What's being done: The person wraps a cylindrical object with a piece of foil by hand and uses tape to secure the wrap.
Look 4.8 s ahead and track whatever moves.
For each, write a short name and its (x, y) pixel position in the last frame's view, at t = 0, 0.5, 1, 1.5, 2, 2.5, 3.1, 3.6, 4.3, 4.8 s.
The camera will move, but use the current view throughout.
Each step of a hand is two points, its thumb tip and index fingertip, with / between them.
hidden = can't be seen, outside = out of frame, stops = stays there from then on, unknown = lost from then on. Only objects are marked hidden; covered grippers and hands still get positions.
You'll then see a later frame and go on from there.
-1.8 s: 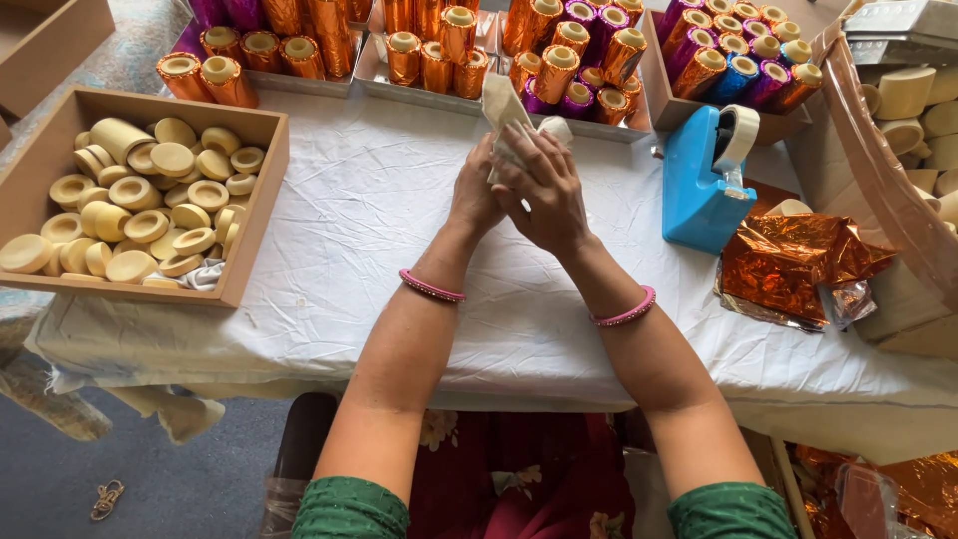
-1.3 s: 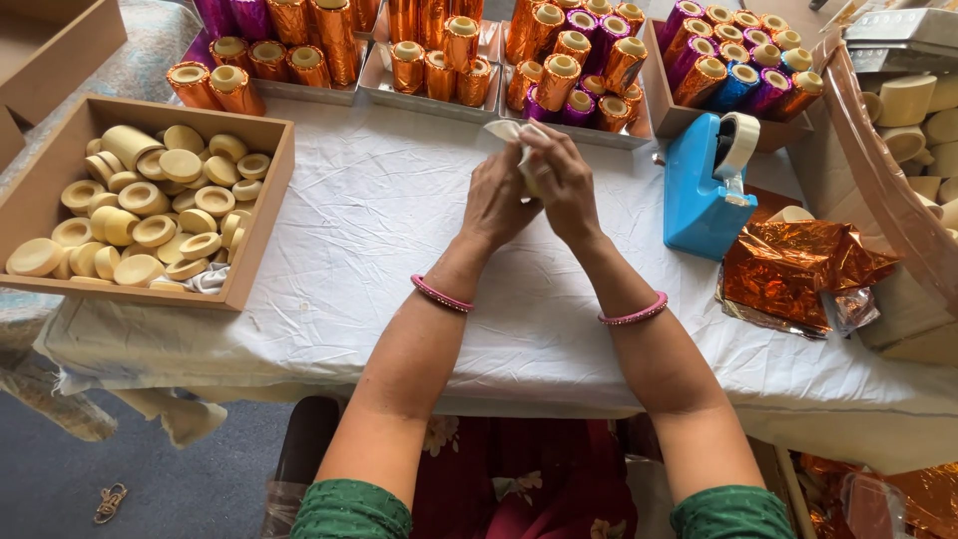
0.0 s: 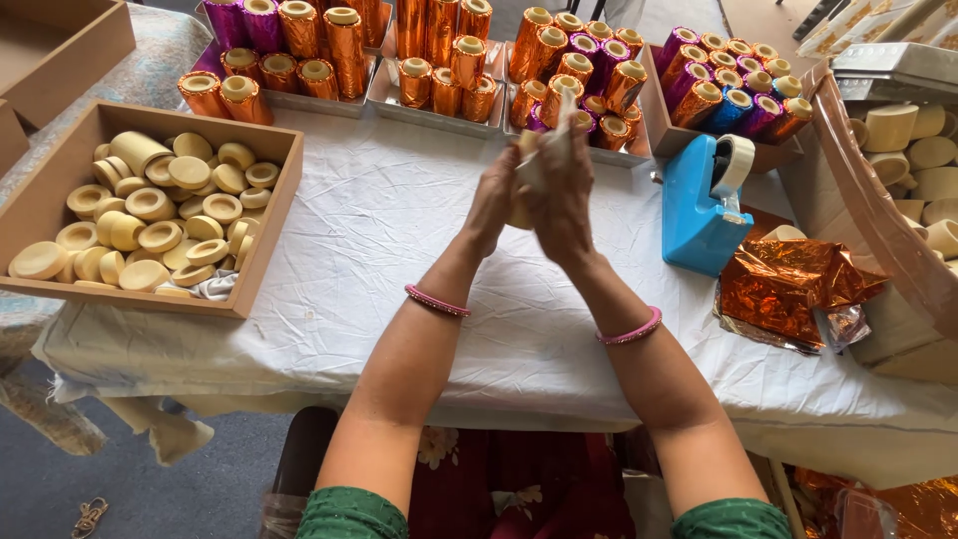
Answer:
cream cylindrical tube: (525, 180) (500, 153) (519, 179) (507, 174) (503, 173) (507, 168) (497, 172) (474, 144) (481, 155) (479, 153)
small white cloth: (549, 153) (513, 168) (546, 179) (530, 150) (525, 147) (530, 142) (521, 149) (485, 181) (484, 189) (487, 181)
left hand: (510, 147)/(541, 149) (475, 139)/(497, 132) (536, 190)/(525, 147) (524, 182)/(511, 141) (511, 176)/(508, 139) (507, 176)/(508, 132) (515, 191)/(504, 146) (460, 131)/(479, 121) (457, 136)/(498, 133) (449, 136)/(482, 134)
right hand: (522, 189)/(537, 133) (499, 215)/(501, 150) (527, 175)/(531, 137) (516, 173)/(513, 143) (507, 175)/(511, 137) (501, 177)/(518, 131) (510, 169)/(506, 140) (477, 195)/(481, 148) (467, 219)/(475, 157) (468, 217)/(479, 158)

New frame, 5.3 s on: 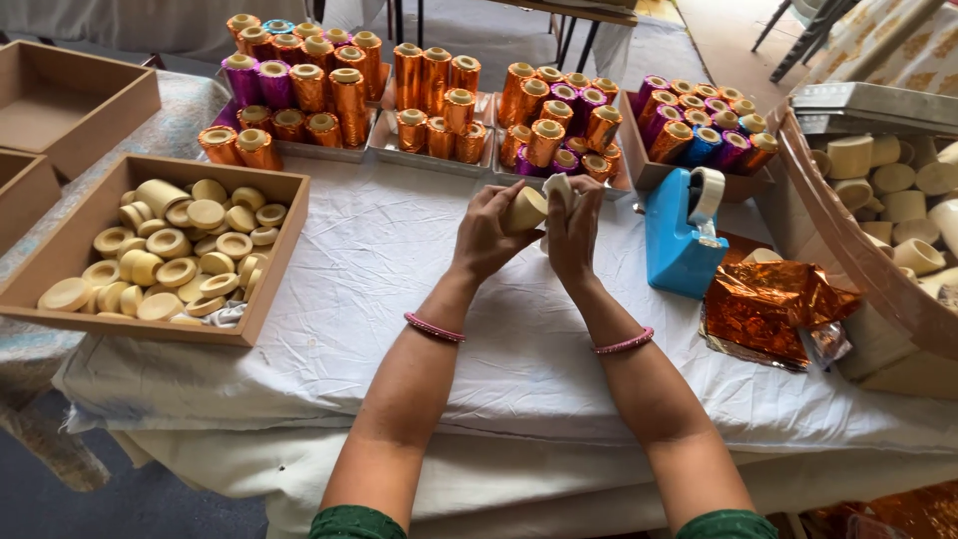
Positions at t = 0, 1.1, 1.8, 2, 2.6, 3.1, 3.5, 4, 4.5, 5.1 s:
cream cylindrical tube: (522, 210) (499, 217) (487, 214) (499, 218) (489, 212) stops
small white cloth: (557, 195) (511, 200) (498, 206) (512, 206) (509, 204) (503, 214) (516, 219) stops
left hand: (542, 232)/(521, 179) (523, 228)/(504, 194) (516, 234)/(491, 193) (515, 234)/(493, 190) (497, 228)/(496, 189) (498, 222)/(499, 191) (510, 223)/(511, 199) (511, 231)/(515, 204) (511, 229)/(515, 203) (501, 229)/(511, 201)
right hand: (554, 194)/(564, 177) (509, 214)/(512, 202) (506, 222)/(494, 209) (512, 220)/(503, 208) (510, 216)/(507, 210) (505, 233)/(504, 229) (518, 233)/(517, 228) (513, 238)/(516, 235) (511, 246)/(509, 243) (506, 243)/(504, 234)

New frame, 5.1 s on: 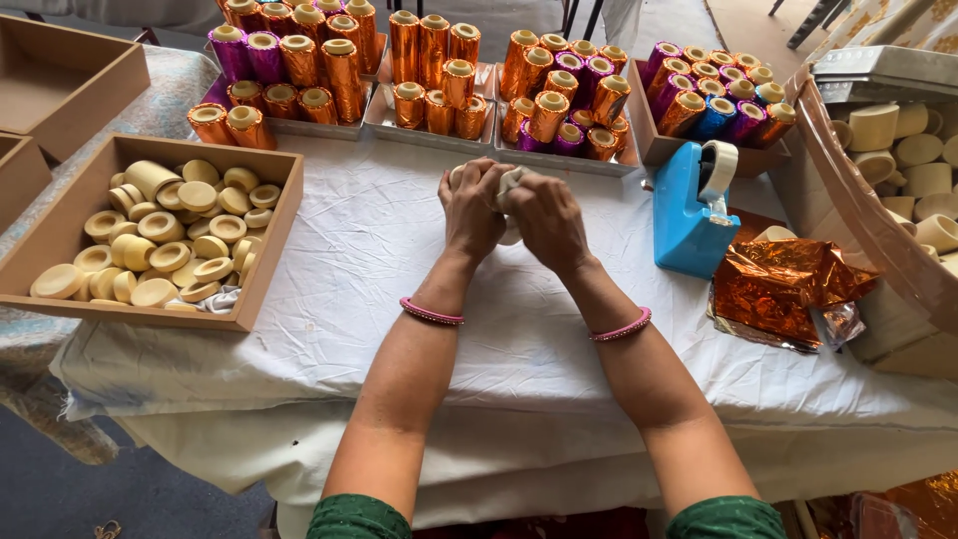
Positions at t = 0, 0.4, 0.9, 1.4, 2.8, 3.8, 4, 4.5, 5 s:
small white cloth: (512, 192) (519, 205) (521, 214) (520, 193) stops
right hand: (507, 213)/(505, 204) (511, 218)/(512, 212) (524, 208)/(524, 204) (521, 202)/(523, 196) (517, 206)/(511, 194) (518, 205)/(511, 201) (510, 211)/(505, 209) (508, 213)/(504, 209) (515, 211)/(510, 203)

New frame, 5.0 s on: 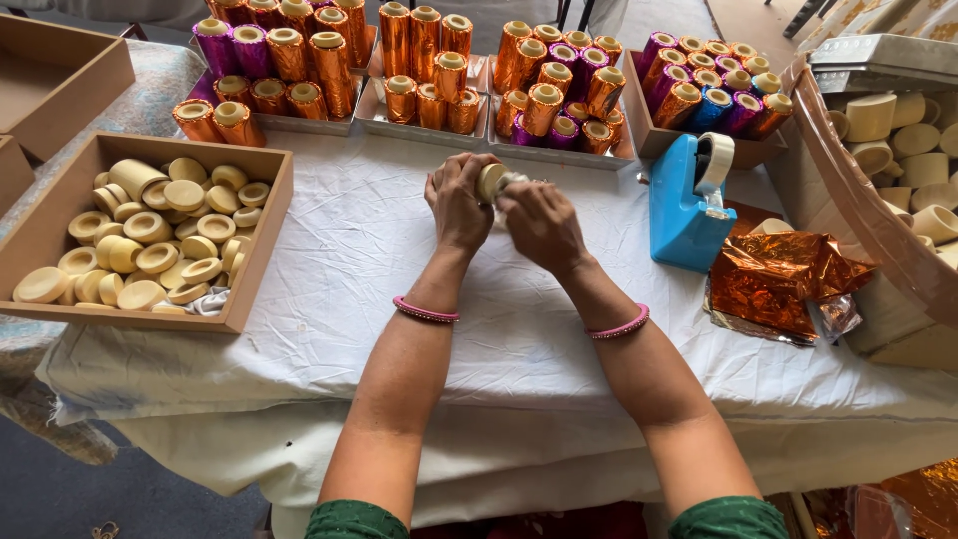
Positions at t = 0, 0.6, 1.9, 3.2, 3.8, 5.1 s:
left hand: (493, 191)/(497, 161) (496, 189)/(497, 164) (492, 193)/(503, 165) (471, 153)/(472, 141) (465, 152)/(491, 157) (494, 167)/(497, 158)
right hand: (511, 204)/(505, 196) (508, 201)/(503, 195) (517, 196)/(512, 188) (492, 210)/(486, 205) (508, 201)/(500, 192) (516, 190)/(514, 177)

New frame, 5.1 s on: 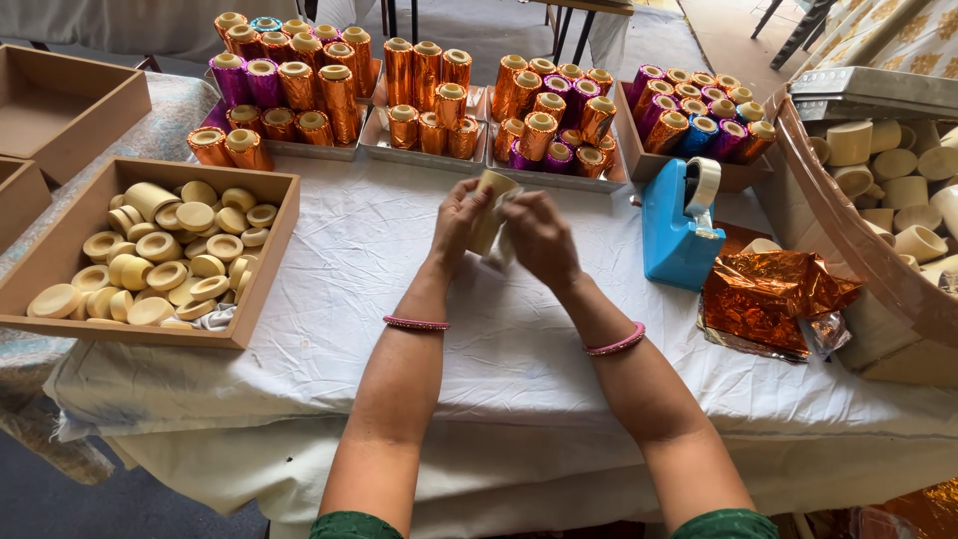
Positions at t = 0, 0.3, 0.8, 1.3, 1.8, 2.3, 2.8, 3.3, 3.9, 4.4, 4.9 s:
cream cylindrical tube: (488, 211) (485, 212) (480, 207) (469, 195) (490, 210) (496, 215) (498, 216) (489, 212) stops
small white cloth: (507, 222) (503, 211) (489, 218) (472, 229) (512, 201) (521, 200) (528, 193) (512, 198) (513, 197) (516, 202) (515, 210)
left hand: (490, 191)/(493, 183) (480, 189)/(481, 179) (460, 176)/(478, 177) (445, 174)/(458, 167) (480, 184)/(485, 176) (494, 188)/(499, 181) (496, 192)/(503, 191) (482, 186)/(490, 184) (484, 186)/(497, 183) (482, 184)/(490, 176) (487, 187)/(492, 177)
right hand: (511, 212)/(509, 200) (501, 225)/(493, 217) (487, 231)/(477, 230) (479, 240)/(465, 239) (517, 204)/(514, 196) (524, 201)/(523, 188) (526, 199)/(523, 188) (508, 210)/(501, 201) (509, 211)/(502, 199) (511, 207)/(511, 194) (515, 204)/(515, 189)

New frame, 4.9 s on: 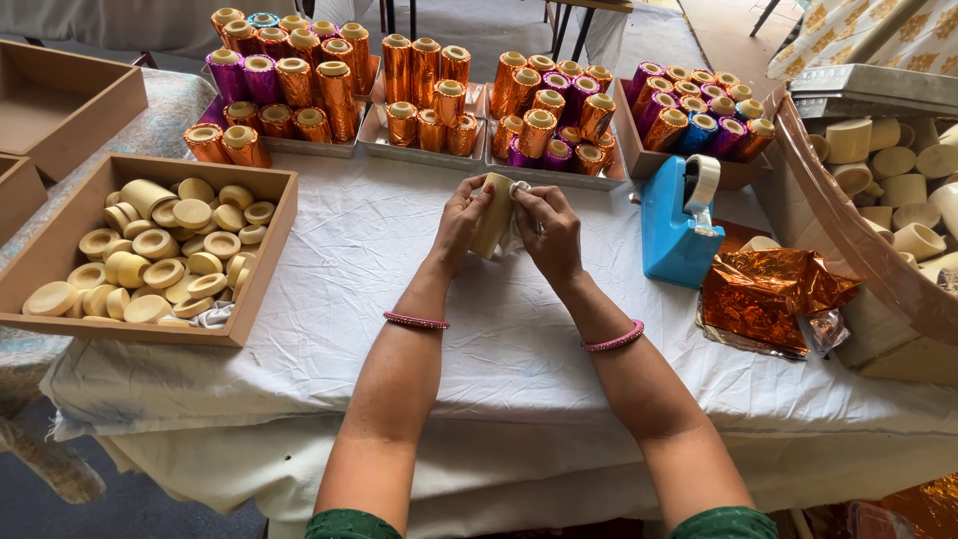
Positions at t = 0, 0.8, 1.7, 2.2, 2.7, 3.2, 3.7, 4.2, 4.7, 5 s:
cream cylindrical tube: (491, 214) (491, 211) (491, 210) (492, 213) (493, 215) (494, 215) (487, 208) (492, 219) (474, 205) (473, 205)
small white cloth: (516, 210) (515, 211) (515, 213) (515, 219) (520, 227) (518, 225) (512, 214) (512, 186) (482, 201) (480, 201)
left hand: (489, 186)/(493, 176) (491, 187)/(480, 162) (496, 188)/(481, 163) (505, 196)/(483, 166) (502, 194)/(484, 166) (505, 194)/(485, 167) (480, 184)/(468, 168) (487, 184)/(500, 184) (457, 178)/(469, 176) (456, 181)/(470, 179)
right hand: (516, 203)/(516, 188) (512, 213)/(511, 199) (516, 214)/(514, 200) (512, 214)/(511, 202) (528, 205)/(533, 200) (513, 217)/(514, 205) (516, 210)/(516, 181) (512, 205)/(504, 183) (484, 225)/(475, 220) (486, 227)/(470, 218)

